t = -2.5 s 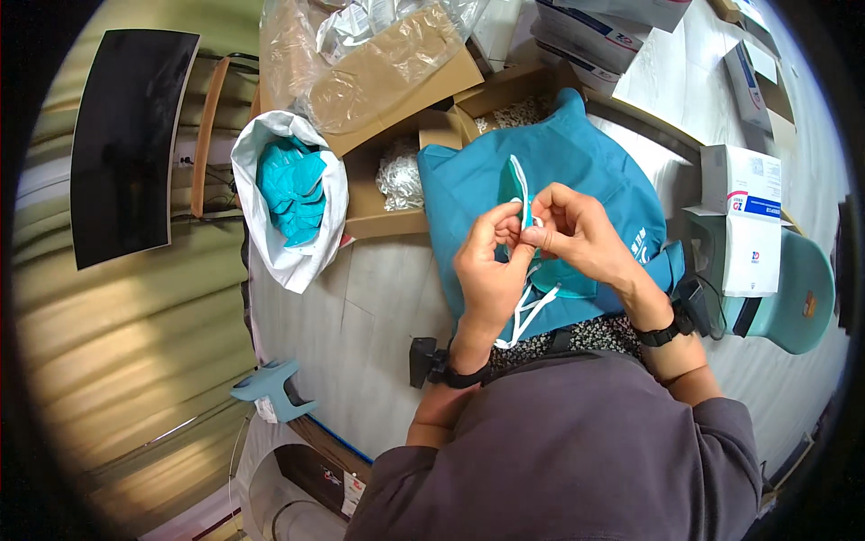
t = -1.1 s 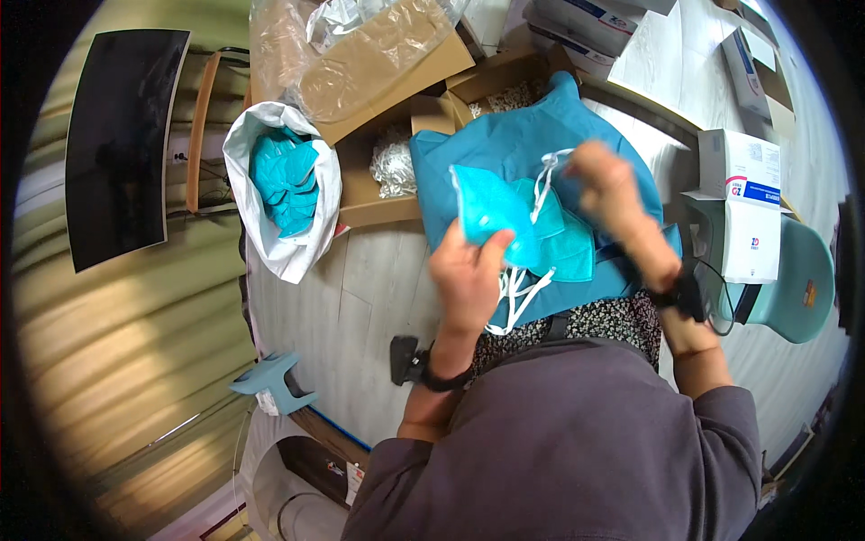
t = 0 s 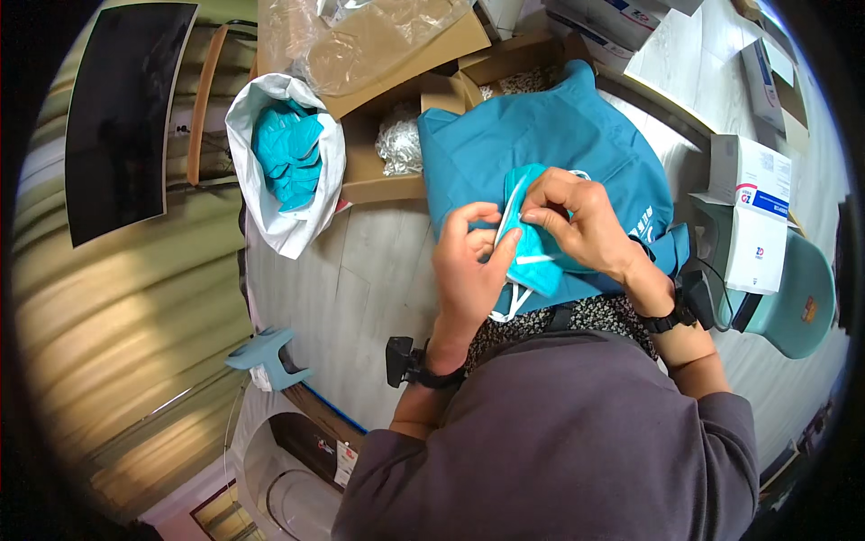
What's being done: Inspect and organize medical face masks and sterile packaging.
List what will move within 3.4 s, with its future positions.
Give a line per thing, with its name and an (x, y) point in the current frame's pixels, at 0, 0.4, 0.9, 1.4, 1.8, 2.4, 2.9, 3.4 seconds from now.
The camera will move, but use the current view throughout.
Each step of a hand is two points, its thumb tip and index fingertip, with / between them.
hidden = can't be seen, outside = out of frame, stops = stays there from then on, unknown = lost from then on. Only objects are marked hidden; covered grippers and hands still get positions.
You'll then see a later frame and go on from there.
teal folded face mask: (530, 246) (487, 229) (487, 218) (438, 273) (452, 283) (489, 280) (515, 281) (518, 283)
teal folded face mask: (524, 180) (524, 180) (524, 180) (524, 180) (518, 190) (449, 179) (471, 175) (486, 187)
bunch of white ear loops: (580, 174) (591, 150) (576, 150) (558, 149) stops
left hand: (512, 226)/(505, 217) (488, 241)/(486, 258) (493, 242)/(497, 240) (409, 241)/(423, 247) (447, 231)/(454, 224) (470, 206)/(470, 191) (487, 215)/(473, 190) (502, 220)/(491, 221)
right hand: (528, 218)/(533, 213) (610, 129)/(611, 129) (533, 225)/(548, 214) (557, 202)/(544, 178) (548, 220)/(539, 215) (520, 220)/(523, 194) (507, 223)/(507, 212) (506, 209)/(512, 213)

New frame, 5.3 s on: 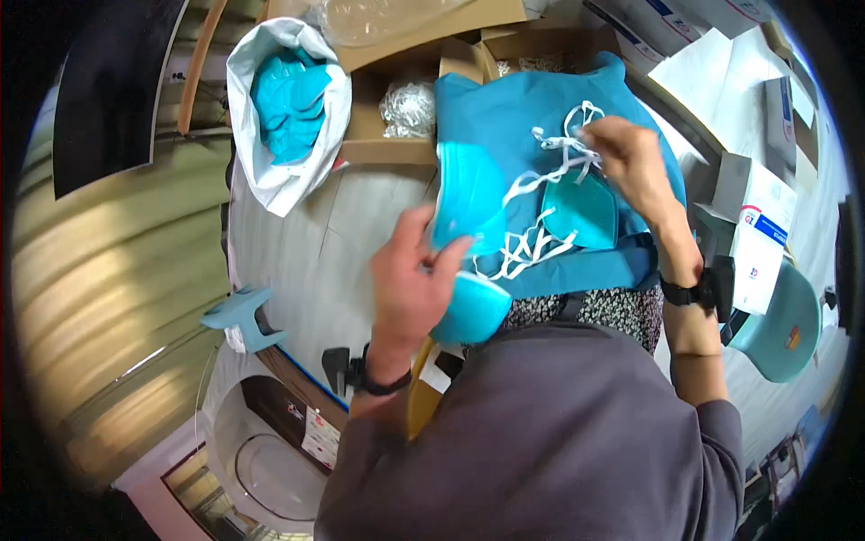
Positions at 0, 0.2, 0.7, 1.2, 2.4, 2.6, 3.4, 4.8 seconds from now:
teal folded face mask: (473, 308) (480, 289) (502, 300) hidden (456, 321) (444, 310) (502, 280) (535, 281)
teal folded face mask: (469, 196) (528, 229) (534, 258) (515, 265) (462, 302) (444, 302) (504, 273) (536, 275)
teal folded face mask: (581, 210) (581, 210) (581, 210) (581, 210) (581, 210) (581, 210) (531, 168) (518, 180)
bunch of white ear loops: (570, 143) (555, 141) (577, 141) (571, 141) (545, 144) (561, 129) stops
left hand: (469, 243)/(444, 212) (479, 243)/(483, 229) (501, 261)/(514, 252) (483, 307)/(503, 291) (427, 248)/(438, 262) (416, 232)/(419, 274) (517, 203)/(497, 216) (503, 209)/(501, 216)
right hand: (594, 149)/(580, 134) (569, 164)/(549, 135) (531, 252)/(519, 230) (616, 144)/(597, 134) (573, 157)/(543, 131) (613, 161)/(628, 158) (575, 153)/(583, 127) (549, 146)/(561, 144)

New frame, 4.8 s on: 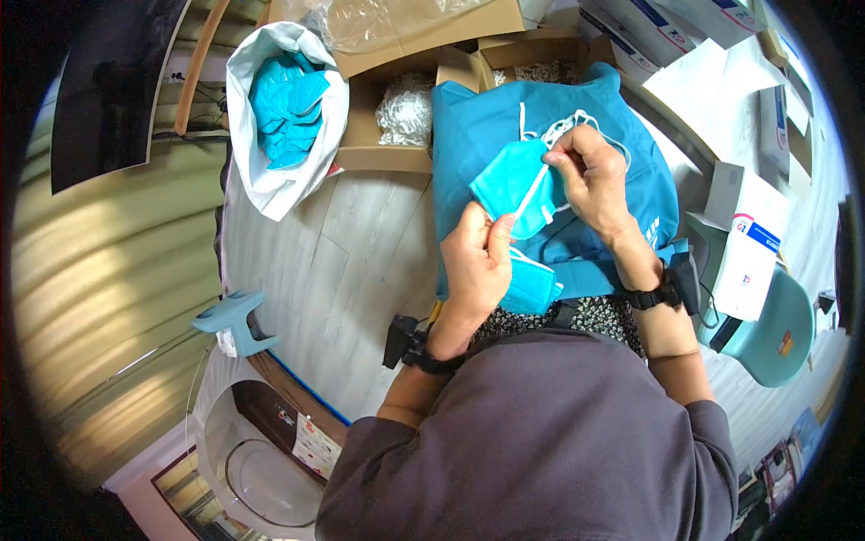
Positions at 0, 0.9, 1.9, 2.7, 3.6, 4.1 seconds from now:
teal folded face mask: (531, 285) (520, 277) (470, 309) (493, 314) (452, 314) (469, 295)
teal folded face mask: (532, 280) (521, 272) (473, 303) (496, 309) (455, 309) (470, 288)
teal folded face mask: (518, 187) (471, 176) (527, 195) (526, 226) (467, 215) (457, 250)
bunch of white ear loops: (565, 128) (565, 128) (565, 128) (565, 128) (555, 154) (537, 210)
left hand: (503, 214)/(500, 221) (500, 200)/(496, 191) (472, 228)/(459, 208) (495, 247)/(489, 255) (440, 240)/(442, 241) (428, 229)/(460, 249)
right hand: (549, 155)/(561, 154) (512, 208)/(512, 188) (547, 179)/(549, 171) (570, 143)/(573, 141) (589, 134)/(594, 119) (560, 210)/(541, 204)

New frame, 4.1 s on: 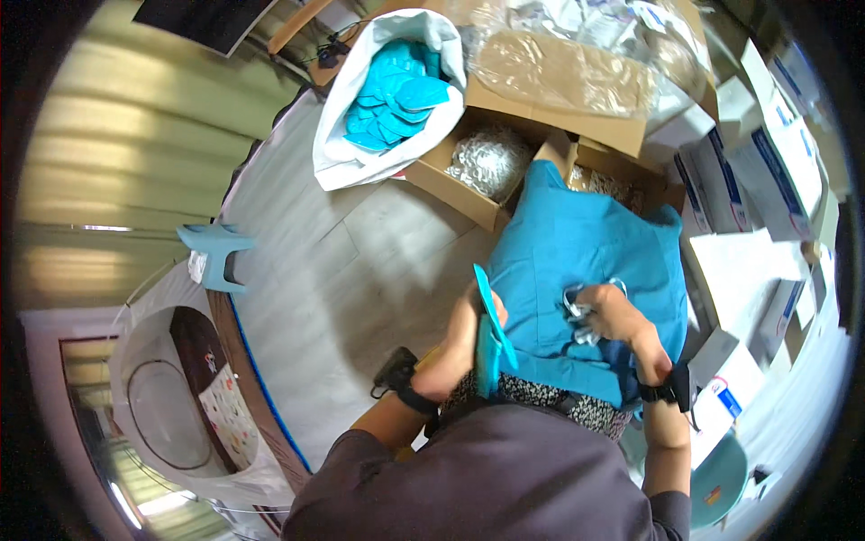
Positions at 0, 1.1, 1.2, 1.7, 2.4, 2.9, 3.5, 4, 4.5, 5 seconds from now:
teal folded face mask: (487, 354) (411, 100) (413, 91) hidden hidden hidden hidden hidden hidden hidden
teal folded face mask: (489, 349) (411, 100) (413, 91) hidden hidden hidden hidden hidden hidden hidden
teal folded face mask: (492, 311) (411, 100) (413, 91) hidden hidden hidden hidden hidden hidden hidden
stack of white mask packets: hidden hidden hidden hidden (794, 155) (781, 116) (785, 124) hidden (634, 247) (573, 299)
left hand: (477, 282)/(497, 312) (400, 116)/(408, 124) (392, 103)/(402, 112) (564, 223)/(567, 205) (565, 212)/(565, 202) (558, 210)/(559, 201) (562, 210)/(562, 200) (566, 209)/(566, 193) (614, 238)/(605, 202) (560, 290)/(593, 251)
right hand: (586, 316)/(574, 303) (612, 283)/(613, 268) (614, 288)/(614, 272) (629, 307)/(628, 301) (803, 161)/(808, 180) (782, 135)/(789, 156) (784, 142)/(789, 151) unknown

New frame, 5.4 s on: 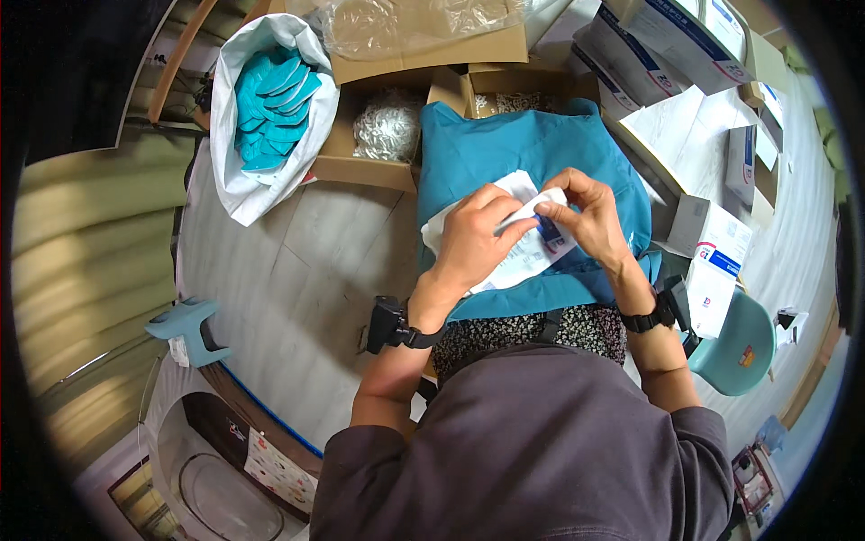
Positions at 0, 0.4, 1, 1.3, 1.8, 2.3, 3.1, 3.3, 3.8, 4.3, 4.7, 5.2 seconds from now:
stack of white mask packets: (507, 237) (496, 231) (509, 241) (493, 247) (498, 254) (488, 263) (505, 245) (510, 231) (525, 261) (503, 252) (511, 274) (518, 250)
left hand: (531, 227)/(523, 208) (543, 238)/(528, 239) (524, 245)/(502, 252) (493, 204)/(486, 188) (506, 232)/(499, 202) (459, 258)/(457, 231) (537, 218)/(530, 215) (562, 245)/(564, 238) (521, 212)/(506, 223) (511, 205)/(502, 190) (521, 222)/(512, 213) (549, 270)/(548, 266)
right hand: (539, 207)/(545, 200) (538, 218)/(547, 224) (545, 206)/(554, 207) (533, 208)/(537, 198) (538, 206)/(526, 195) (554, 209)/(548, 179) (536, 204)/(540, 204) (542, 178)/(547, 189) (540, 204)/(544, 215) (539, 197)/(544, 194) (526, 207)/(535, 210) (546, 180)/(554, 185)

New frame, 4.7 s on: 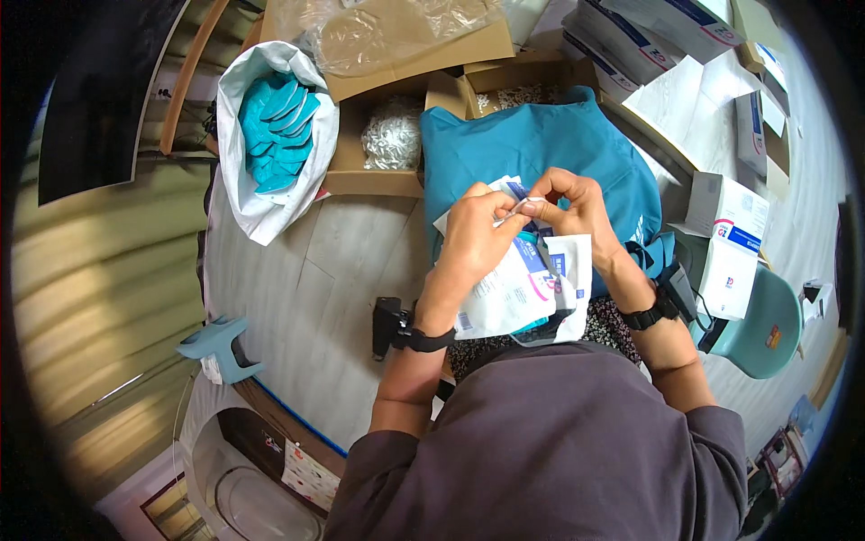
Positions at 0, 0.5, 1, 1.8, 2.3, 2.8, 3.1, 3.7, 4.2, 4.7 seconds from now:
stack of white mask packets: (518, 270) (524, 246) (520, 244) (512, 258) (544, 273) (530, 250) (525, 215) (515, 226) (513, 218) (512, 218)
left hand: (522, 218)/(513, 210) (550, 264)/(548, 260) (521, 199)/(510, 206) (516, 193)/(505, 186) (539, 245)/(534, 252) (491, 175)/(486, 188) (490, 147)/(478, 173) (510, 174)/(516, 170) (501, 182)/(520, 190) (504, 193)/(522, 213)
right hand: (524, 203)/(534, 205) (547, 173)/(557, 177) (525, 163)/(525, 149) (525, 186)/(532, 183) (549, 152)/(556, 158) (588, 152)/(573, 165) (620, 161)/(590, 172) (565, 261)/(551, 247) (554, 266)/(552, 182) (563, 227)/(553, 166)

